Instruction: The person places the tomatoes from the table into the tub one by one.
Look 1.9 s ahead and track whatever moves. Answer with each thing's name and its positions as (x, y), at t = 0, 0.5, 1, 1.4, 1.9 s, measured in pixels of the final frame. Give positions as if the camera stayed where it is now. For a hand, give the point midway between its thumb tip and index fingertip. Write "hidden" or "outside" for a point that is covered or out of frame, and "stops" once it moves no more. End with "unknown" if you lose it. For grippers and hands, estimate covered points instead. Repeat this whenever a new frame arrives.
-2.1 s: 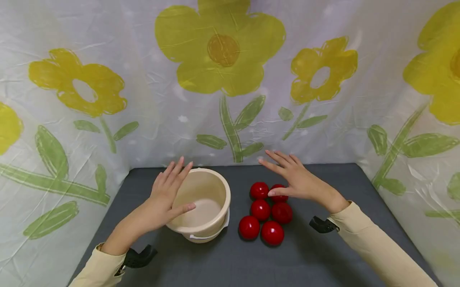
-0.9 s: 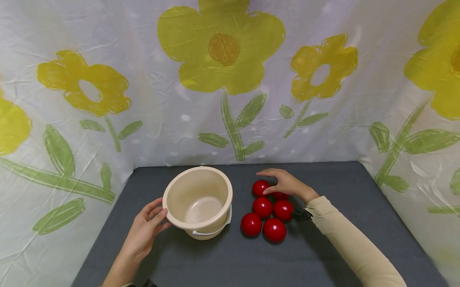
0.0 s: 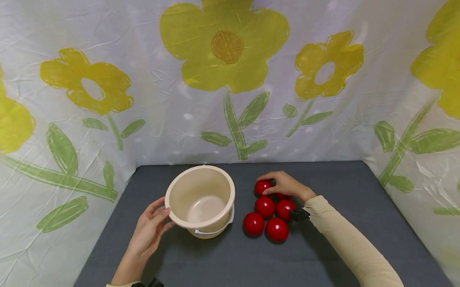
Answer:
red tomato: (263, 188) (259, 177) (242, 165) (221, 164) (195, 179)
right hand: (256, 186) (252, 175) (236, 163) (215, 162) (189, 177)

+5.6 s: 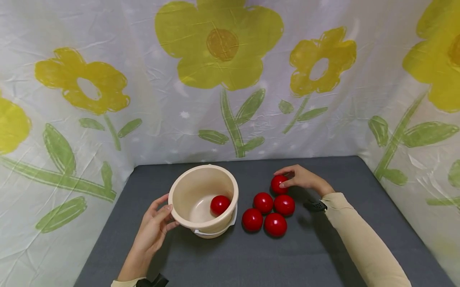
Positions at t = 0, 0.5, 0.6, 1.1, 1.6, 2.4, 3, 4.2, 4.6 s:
red tomato: (280, 184) (273, 165) (271, 161) (249, 148) (227, 147) (197, 157) (187, 177) (188, 198) (190, 200)
right hand: (272, 179) (267, 161) (265, 157) (243, 143) (220, 142) (189, 154) (180, 171) (180, 194) (182, 196)

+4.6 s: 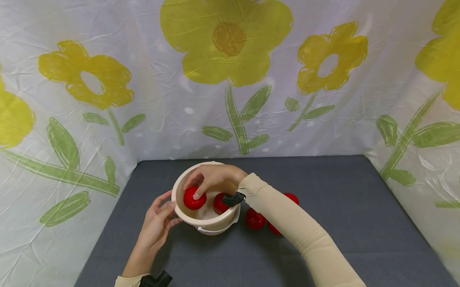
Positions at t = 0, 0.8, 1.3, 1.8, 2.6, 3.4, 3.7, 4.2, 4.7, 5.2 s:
red tomato: (194, 198) (202, 213) stops
red tomato: (266, 202) (266, 202) (266, 202) (266, 202) (266, 200) (251, 162) (235, 156) (212, 158) (200, 166) (200, 176)
right hand: (186, 193) (188, 192) (212, 179) (251, 178) (258, 199) (244, 156) (230, 151) (206, 153) (193, 162) (192, 172)

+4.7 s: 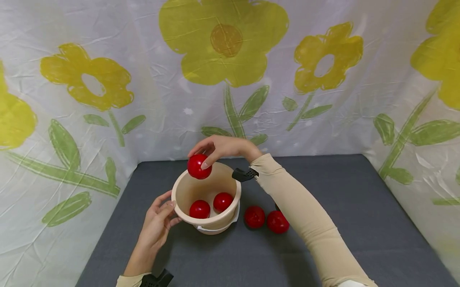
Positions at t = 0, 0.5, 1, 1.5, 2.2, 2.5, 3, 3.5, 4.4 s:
red tomato: (199, 166) (199, 176) (201, 188) (202, 196) (199, 208) stops
right hand: (192, 161) (191, 172) (192, 186) (194, 196) (195, 196) (192, 191) (213, 172) (258, 180) (278, 201)

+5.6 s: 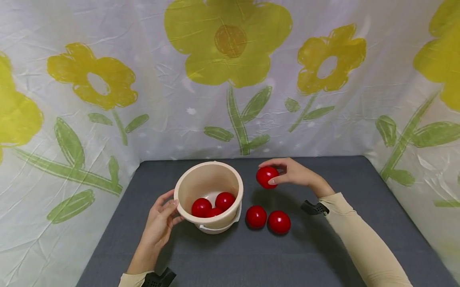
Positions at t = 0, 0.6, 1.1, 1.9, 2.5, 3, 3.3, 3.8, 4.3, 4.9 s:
red tomato: (267, 177) (234, 164) (211, 168) (205, 181) (226, 202) stops
right hand: (260, 174) (226, 160) (204, 165) (197, 176) (196, 176) (215, 163) (239, 164) (260, 187) (268, 205) (271, 217)

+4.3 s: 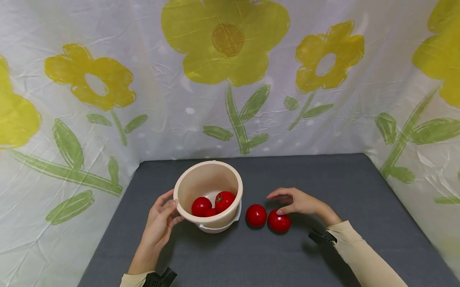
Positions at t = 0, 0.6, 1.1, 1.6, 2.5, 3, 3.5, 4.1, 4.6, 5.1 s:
red tomato: (279, 221) (278, 221) (281, 213) (272, 193) (226, 165) (202, 170) (197, 178) (205, 195) stops
right hand: (268, 204) (270, 216) (272, 208) (264, 189) (221, 159) (195, 164) (190, 173) (189, 175) (191, 174) (211, 167)

